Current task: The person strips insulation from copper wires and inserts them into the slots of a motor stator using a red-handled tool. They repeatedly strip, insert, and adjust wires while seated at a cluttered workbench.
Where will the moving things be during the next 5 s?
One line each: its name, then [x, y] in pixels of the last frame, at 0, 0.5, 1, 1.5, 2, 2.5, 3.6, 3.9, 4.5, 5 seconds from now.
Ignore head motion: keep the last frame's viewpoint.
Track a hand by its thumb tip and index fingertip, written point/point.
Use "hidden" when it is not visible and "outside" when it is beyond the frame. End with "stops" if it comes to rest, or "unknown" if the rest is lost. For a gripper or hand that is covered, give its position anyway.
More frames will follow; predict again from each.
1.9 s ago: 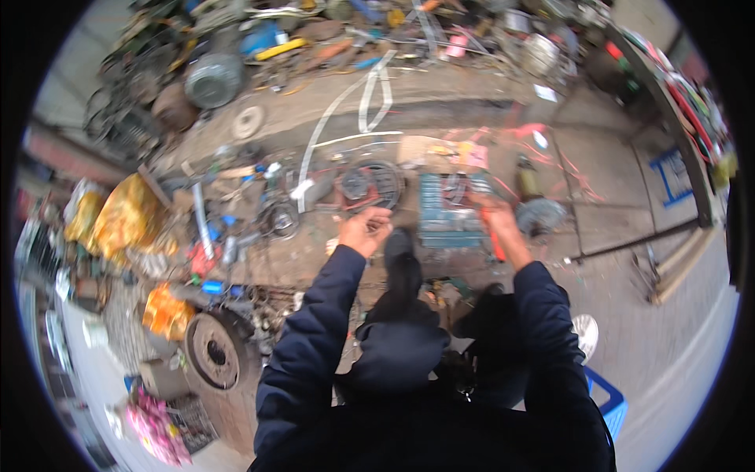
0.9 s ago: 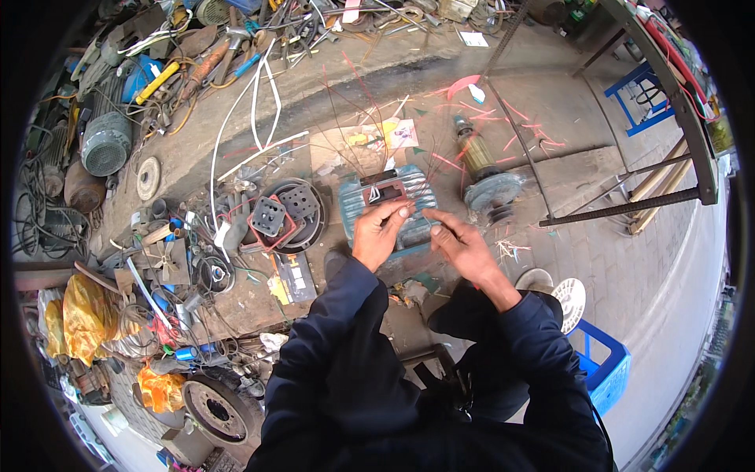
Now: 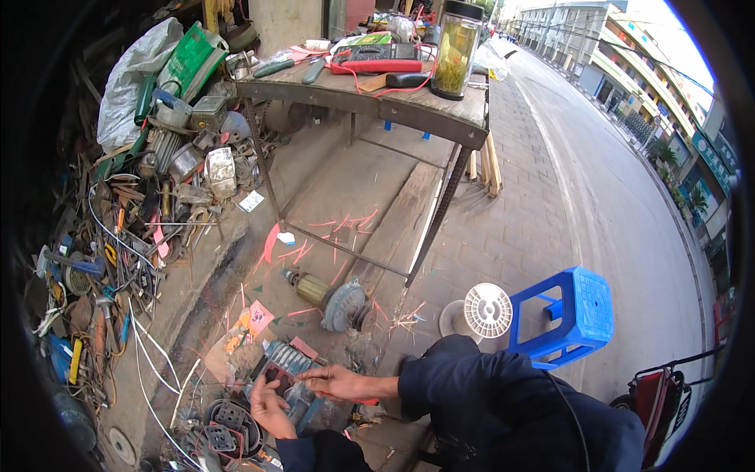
red utility knife: [324, 385] [336, 392] [336, 377] [327, 383] [327, 378] [314, 387] [316, 385] [321, 383] [319, 387] [319, 371]
copper wire lead with white sleeve: [281, 385] [293, 382] [293, 381] [292, 386] [296, 388] [295, 391] [298, 389] stops
left hand: [270, 389]/[262, 376] [294, 385]/[292, 382] [292, 387]/[290, 387] [291, 391]/[290, 391] [294, 396]/[294, 392] [299, 392]/[298, 389] stops
right hand: [306, 383]/[295, 380] [300, 381]/[293, 376] [302, 363]/[294, 358] [299, 380]/[288, 373] [312, 394]/[292, 387] [314, 393]/[295, 386] [310, 391]/[300, 382] [315, 393]/[297, 386] [318, 397]/[298, 391] [311, 385]/[307, 379]

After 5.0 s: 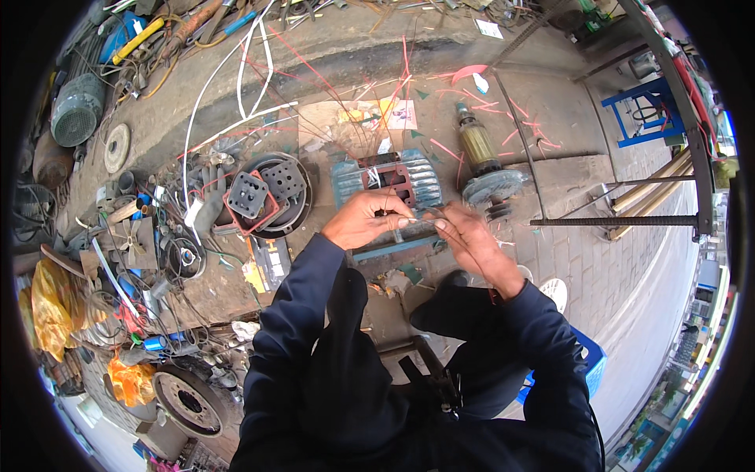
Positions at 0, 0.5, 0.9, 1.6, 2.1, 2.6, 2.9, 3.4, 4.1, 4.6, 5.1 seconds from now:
red utility knife: [454, 221] [432, 233] [429, 237] [446, 243] [420, 269] [413, 272] [412, 273] [416, 270] [439, 264] [453, 262] [437, 265]
right hand: [432, 225]/[431, 216] [405, 236]/[428, 226] [406, 240]/[426, 228] [420, 247]/[441, 236] [412, 210]/[410, 234] [414, 207]/[417, 230] [423, 208]/[420, 229] [414, 206]/[416, 228] [431, 211]/[419, 224] [446, 212]/[432, 211] [431, 215]/[418, 214]

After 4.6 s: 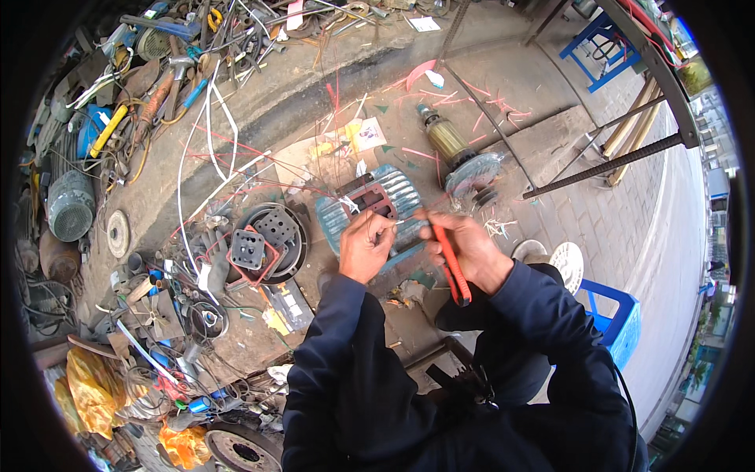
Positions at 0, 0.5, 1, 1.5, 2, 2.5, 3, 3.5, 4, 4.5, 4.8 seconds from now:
red utility knife: [449, 260] [435, 267] [432, 235] [435, 239] [451, 242] [434, 268] [447, 241] [446, 249] [442, 243] [374, 197] [398, 208]
copper wire lead with white sleeve: [399, 222] [396, 222] [391, 227] [394, 235] [399, 233] [401, 221] [403, 232] [402, 236] [397, 235] [363, 239] hidden
copper wire lead with white sleeve: hidden hidden hidden hidden hidden hidden hidden hidden hidden [350, 204] [366, 206]
left hand: [391, 228]/[389, 227] [389, 228]/[388, 226] [388, 231]/[388, 229] [391, 239]/[391, 237] [393, 237]/[394, 234] [394, 226]/[394, 223] [394, 235]/[392, 231] [394, 237]/[392, 232] [396, 244]/[394, 236] [341, 249]/[352, 246] [354, 229]/[359, 212]
right hand: [429, 215]/[416, 217] [415, 222]/[404, 224] [410, 244]/[399, 227] [427, 249]/[400, 230] [435, 252]/[415, 229] [415, 223]/[410, 235] [419, 245]/[433, 236] [422, 254]/[439, 241] [428, 251]/[439, 240] [359, 199]/[358, 189] [371, 196]/[370, 195]

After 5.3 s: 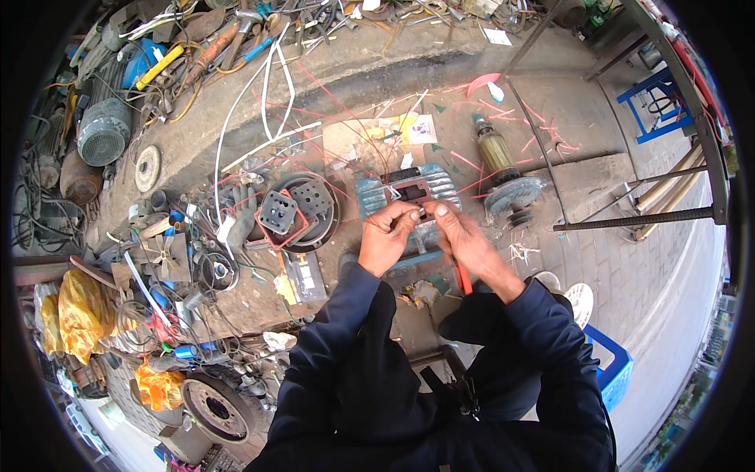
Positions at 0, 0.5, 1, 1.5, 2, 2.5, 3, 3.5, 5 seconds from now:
red utility knife: [458, 262] [455, 259] [476, 255] [474, 256] [457, 264] [450, 237] [464, 267] [474, 264] [474, 236]
copper wire lead with white sleeve: [420, 211] [419, 211] [424, 214] [425, 214] [420, 217] [415, 220] [425, 221] [427, 220] [411, 225]
left hand: [417, 214]/[420, 212] [416, 214]/[415, 216] [418, 218]/[415, 221] [418, 219]/[415, 222] [417, 220]/[415, 223] [417, 225]/[418, 226] [420, 222]/[416, 222] [417, 225]/[415, 225] [401, 228]/[403, 227]
right hand: [435, 211]/[427, 213] [435, 216]/[421, 209] [456, 208]/[444, 201] [451, 209]/[440, 208] [440, 218]/[428, 213] [438, 241]/[423, 220] [444, 225]/[433, 218] [457, 213]/[444, 212] [441, 242]/[428, 219]

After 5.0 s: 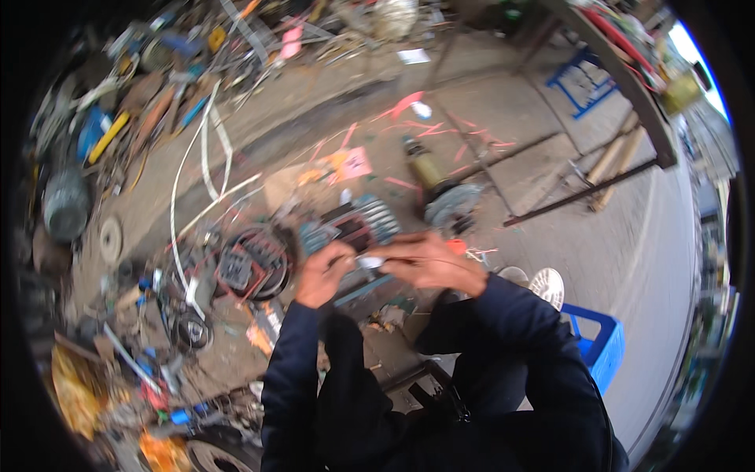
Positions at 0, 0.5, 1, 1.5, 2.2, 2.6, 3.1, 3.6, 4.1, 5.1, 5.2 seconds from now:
red utility knife: [413, 255] [413, 248] [408, 255] [416, 256] [396, 250] [387, 257] [394, 303] [408, 301] [401, 301] [424, 291] [405, 290]
copper wire lead with white sleeve: [357, 256] [365, 255] [370, 263] [371, 263] [361, 262] [357, 260] [358, 254] [365, 253] [365, 247] [371, 247] [363, 251]
left hand: [349, 261]/[350, 260] [361, 258]/[362, 255] [365, 267]/[365, 262] [364, 266]/[365, 262] [362, 267]/[363, 264] [361, 264]/[360, 261] [362, 257]/[358, 256] stops
right hand: [384, 267]/[366, 249] [382, 248]/[384, 242] [376, 277]/[391, 259] [389, 279]/[402, 263] [367, 273]/[380, 255] [362, 270]/[381, 258] [359, 250]/[371, 270] [377, 243]/[390, 261] [376, 262]/[373, 271] [396, 253]/[385, 247] [382, 264]/[369, 244]

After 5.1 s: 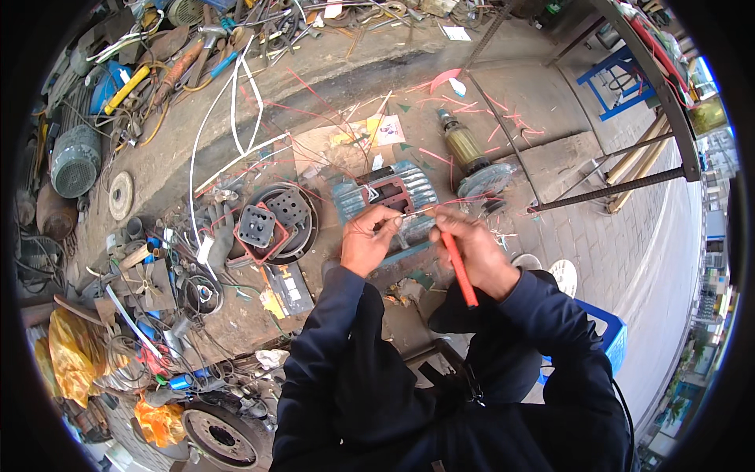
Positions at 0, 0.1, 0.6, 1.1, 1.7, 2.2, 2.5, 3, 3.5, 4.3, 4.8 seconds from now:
red utility knife: [458, 264] [439, 261] [436, 231] [450, 266] [444, 267] [446, 245] [422, 234] [431, 216] [433, 227] [435, 242] [446, 247]
copper wire lead with white sleeve: [406, 215] [397, 217] [391, 227] [401, 219] [405, 219] [402, 226] [394, 227] [388, 224] [377, 254] hidden hidden
copper wire lead with white sleeve: hidden hidden hidden hidden hidden hidden hidden [371, 192] [373, 195] [408, 199] [411, 205]
left hand: [395, 223]/[396, 219] [395, 222]/[396, 219] [395, 232]/[397, 229] [397, 222]/[397, 217] [396, 224]/[396, 218] [395, 227]/[393, 223] [392, 228]/[391, 223] [382, 256]/[392, 243] [359, 270]/[379, 261] [401, 206]/[402, 196] [402, 210]/[399, 207]
right hand: [434, 222]/[421, 215] [419, 232]/[406, 211] [424, 243]/[393, 222] [424, 235]/[412, 233] [419, 217]/[426, 234] [417, 246]/[433, 232] [403, 241]/[421, 226] [412, 215]/[409, 201] [384, 201]/[378, 177] [422, 207]/[412, 196] [431, 208]/[422, 202]

